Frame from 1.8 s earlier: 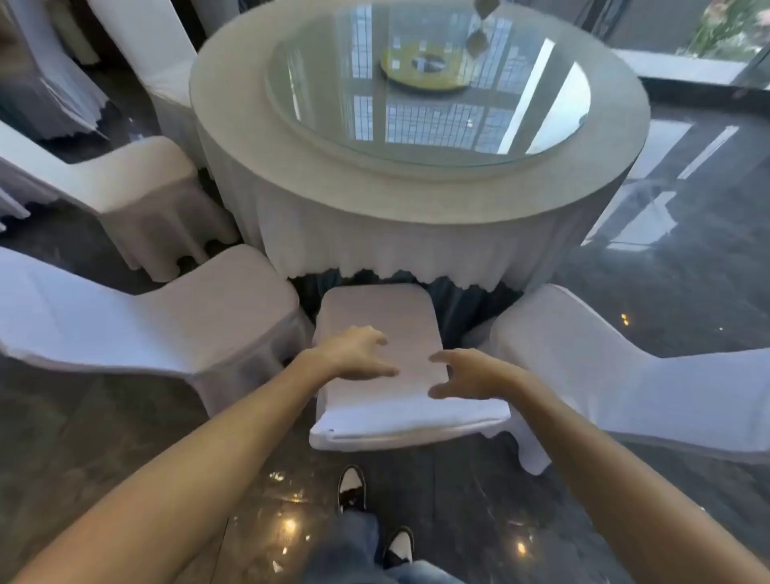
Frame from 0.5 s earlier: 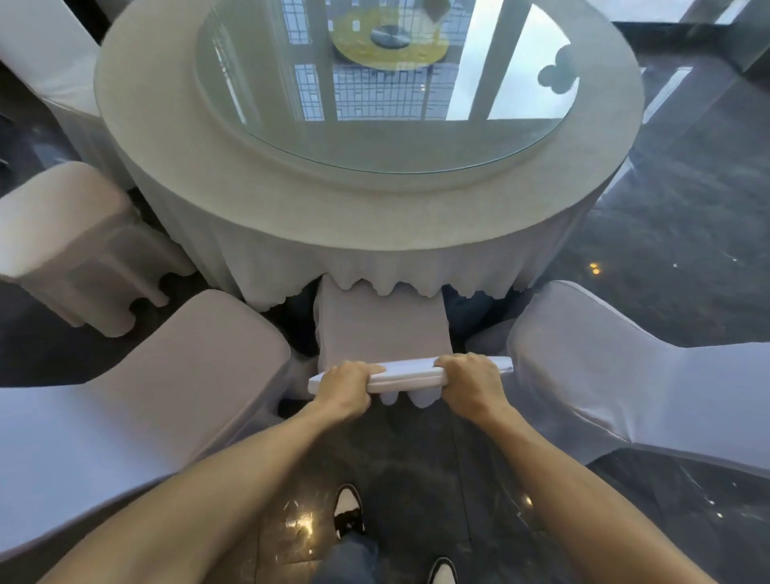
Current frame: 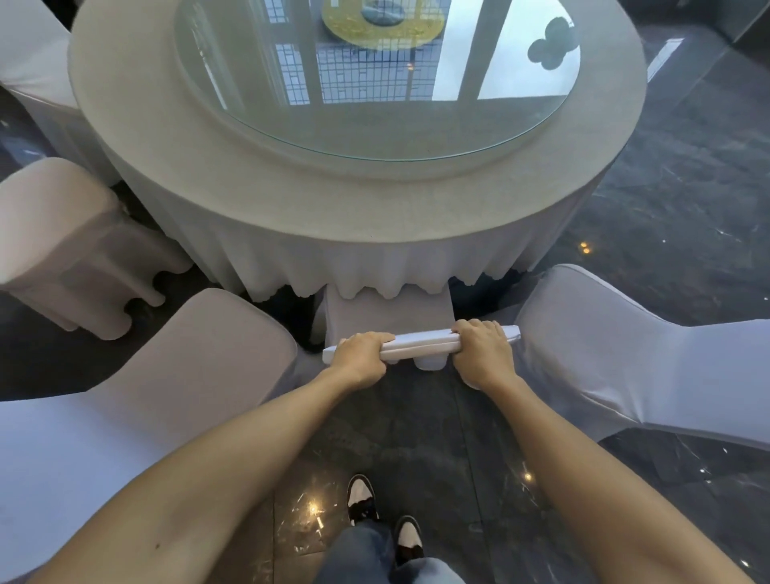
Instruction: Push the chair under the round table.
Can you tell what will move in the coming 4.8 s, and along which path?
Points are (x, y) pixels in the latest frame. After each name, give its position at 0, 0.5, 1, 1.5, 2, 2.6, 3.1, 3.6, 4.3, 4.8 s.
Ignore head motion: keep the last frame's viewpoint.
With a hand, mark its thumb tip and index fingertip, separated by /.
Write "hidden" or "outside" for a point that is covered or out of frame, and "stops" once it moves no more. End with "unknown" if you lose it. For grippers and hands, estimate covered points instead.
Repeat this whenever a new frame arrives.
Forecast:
white-covered banquet chair: (156, 397) (156, 397) (156, 397) (156, 397) (161, 394) (215, 332) (227, 317) (234, 314) (231, 309) (259, 315)
left hand: (379, 362)/(399, 346) (315, 406)/(324, 365) (40, 474)/(72, 419) outside outside (41, 383)/(68, 372) (93, 353)/(123, 341) (121, 348)/(152, 328) (182, 354)/(195, 342) (422, 368)/(425, 336)
right hand: (458, 349)/(455, 338) (395, 392)/(397, 363) (128, 468)/(154, 417) outside outside (138, 401)/(144, 390) (197, 357)/(195, 351) (225, 351)/(215, 347) (282, 360)/(303, 332) (462, 398)/(476, 353)

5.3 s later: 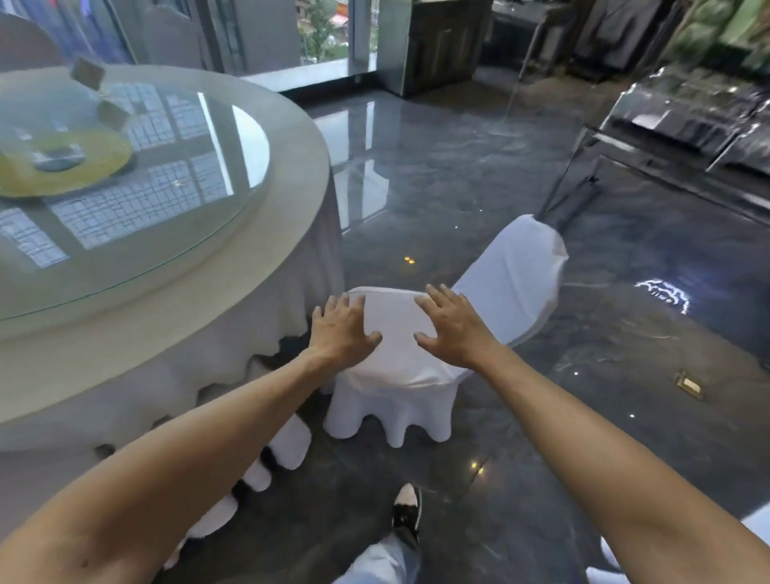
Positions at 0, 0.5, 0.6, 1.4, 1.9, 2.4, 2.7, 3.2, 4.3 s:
white-covered banquet chair: (433, 343) (433, 343) (433, 343) (430, 338) (385, 329) (341, 318) (344, 320) (346, 314) (351, 289)
left hand: (386, 324)/(367, 288) (529, 261)/(495, 236) (549, 261)/(515, 242) (554, 298)/(537, 283) (464, 316)/(463, 304) (344, 321)/(355, 316) (354, 324)/(359, 318) (347, 329)/(354, 320) (395, 277)/(385, 296)
right hand: (423, 327)/(426, 289) (546, 244)/(532, 220) (562, 239)/(538, 223) (563, 250)/(558, 250) (499, 270)/(494, 264) (393, 284)/(389, 285) (397, 291)/(391, 293) (398, 289)/(391, 294) (413, 278)/(400, 286)

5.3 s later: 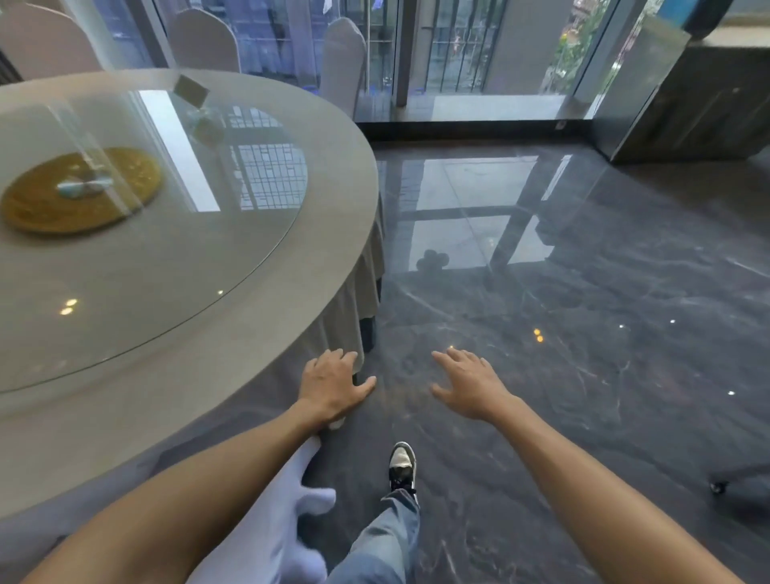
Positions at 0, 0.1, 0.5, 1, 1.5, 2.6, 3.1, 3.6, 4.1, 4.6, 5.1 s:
white-covered banquet chair: (342, 66) (342, 66) (342, 66) (342, 66) (342, 66) (342, 66) (332, 76) (317, 83) (298, 93) (286, 110) (285, 119)
left hand: (375, 379)/(352, 362) (395, 338)/(373, 325) (427, 224)/(414, 225) (432, 129)/(419, 130) (402, 78)/(395, 86) (362, 24)/(342, 28) (358, 34)/(352, 37) (341, 24)/(337, 27) (311, 22)/(308, 30) (288, 29)/(282, 34) (285, 34)/(276, 38)
right hand: (431, 386)/(435, 353) (444, 344)/(447, 315) (472, 225)/(474, 221) (465, 134)/(463, 135) (430, 77)/(427, 80) (356, 18)/(342, 10) (343, 27)/(340, 30) (323, 21)/(322, 26) (289, 24)/(289, 30) (262, 29)/(264, 36) (256, 33)/(259, 41)

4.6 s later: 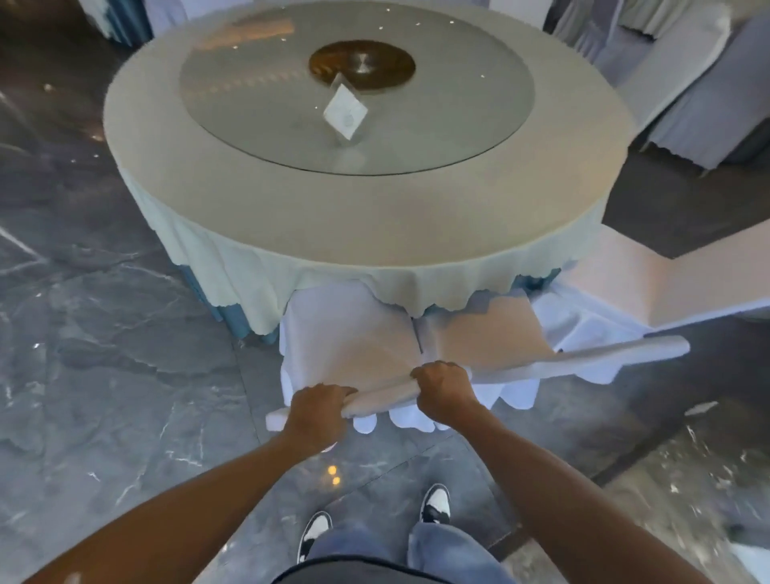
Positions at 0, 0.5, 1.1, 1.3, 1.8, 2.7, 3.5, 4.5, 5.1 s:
white-covered banquet chair: (351, 361) (351, 361) (351, 355) (346, 360) (332, 368) stops
white-covered banquet chair: (505, 347) (505, 347) (505, 347) (505, 347) (516, 345) (505, 329) (515, 327) stops
white-covered banquet chair: (656, 289) (656, 289) (656, 289) (656, 289) (656, 289) (656, 289) (656, 289) (716, 260) (667, 250)
left hand: (345, 412)/(360, 396) (352, 397)/(371, 372) (362, 402)/(373, 390) (424, 385)/(434, 364) (568, 379)/(559, 348) (548, 325)/(551, 313) (730, 276)/(709, 262) outside (738, 249)/(730, 243)
right hand: (429, 390)/(415, 378) (438, 372)/(419, 361) (445, 369)/(435, 351) (474, 365)/(470, 342) (605, 370)/(589, 338) (626, 308)/(608, 306) (749, 262)/(731, 245) outside outside/(762, 235)

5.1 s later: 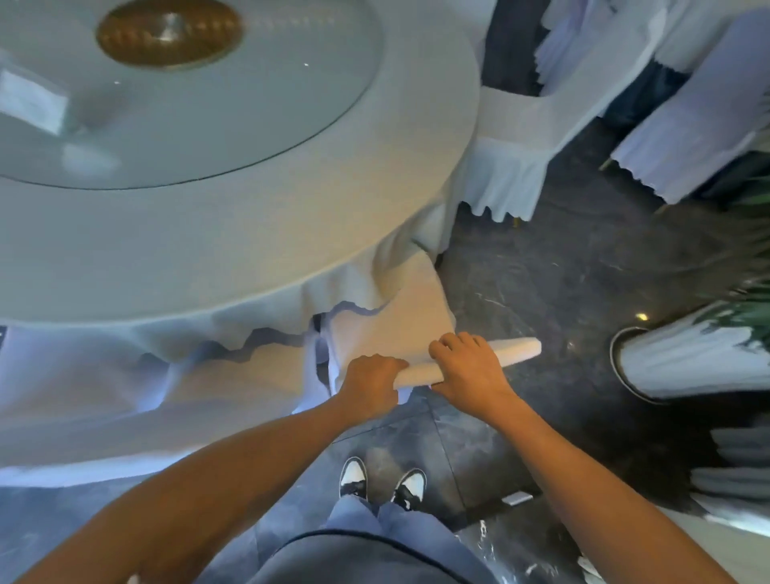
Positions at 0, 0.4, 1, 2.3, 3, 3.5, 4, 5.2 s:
white-covered banquet chair: (403, 343) (396, 345) (396, 347) (452, 285) stops
white-covered banquet chair: (541, 120) (541, 120) (541, 120) (541, 120) (541, 120) (541, 120) (549, 103) (498, 93)
left hand: (396, 385)/(407, 370) (375, 384)/(386, 369) (392, 398)/(393, 382) (620, 125)/(598, 119) (669, 34)/(643, 30) (679, 27)/(650, 21) (662, 24)/(627, 23) outside
right hand: (441, 394)/(439, 370) (420, 385)/(412, 366) (459, 383)/(433, 357) (651, 120)/(638, 119) (680, 18)/(673, 2) (674, 10)/outside (649, 16)/(638, 15) outside

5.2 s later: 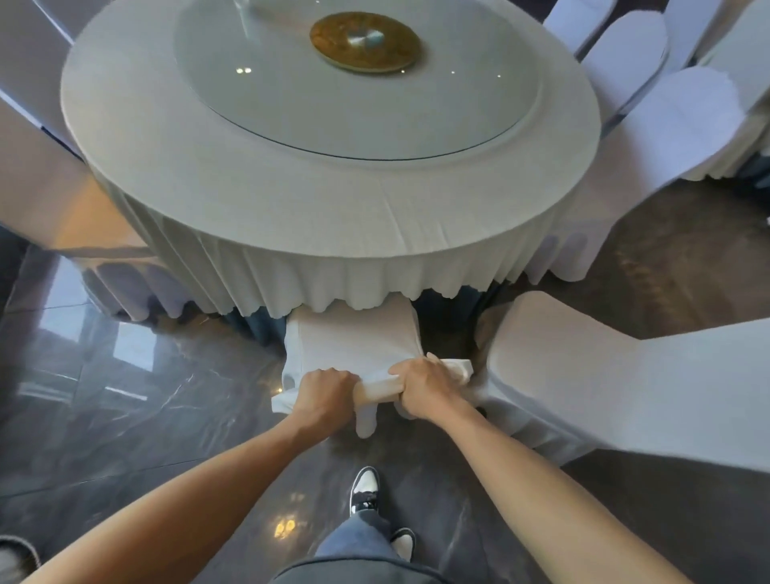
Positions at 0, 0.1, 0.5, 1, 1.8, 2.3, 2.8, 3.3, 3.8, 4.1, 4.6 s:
white-covered banquet chair: (359, 361) (357, 356) (356, 358) (334, 355) (334, 355) (334, 355) (334, 355) (343, 361) (342, 357) (338, 365) (339, 365)
white-covered banquet chair: (608, 385) (608, 385) (608, 385) (608, 385) (604, 380) (564, 355) (507, 326) (495, 314) (494, 316) (491, 327) (485, 332)
left hand: (346, 395)/(354, 389) (348, 381)/(358, 377) (412, 374)/(419, 359) (679, 394)/(660, 362) outside (765, 422)/(761, 402) (594, 369)/(602, 357) (462, 364)/(451, 347) (425, 359)/(425, 356) (405, 375)/(405, 371) (402, 382)/(402, 375)
right hand: (406, 389)/(399, 386) (411, 376)/(402, 374) (463, 364)/(450, 349) (719, 361)/(690, 345) outside outside (648, 354)/(648, 343) (585, 335)/(577, 316) (569, 331)/(554, 327) (557, 345)/(544, 338) (556, 357)/(542, 352)

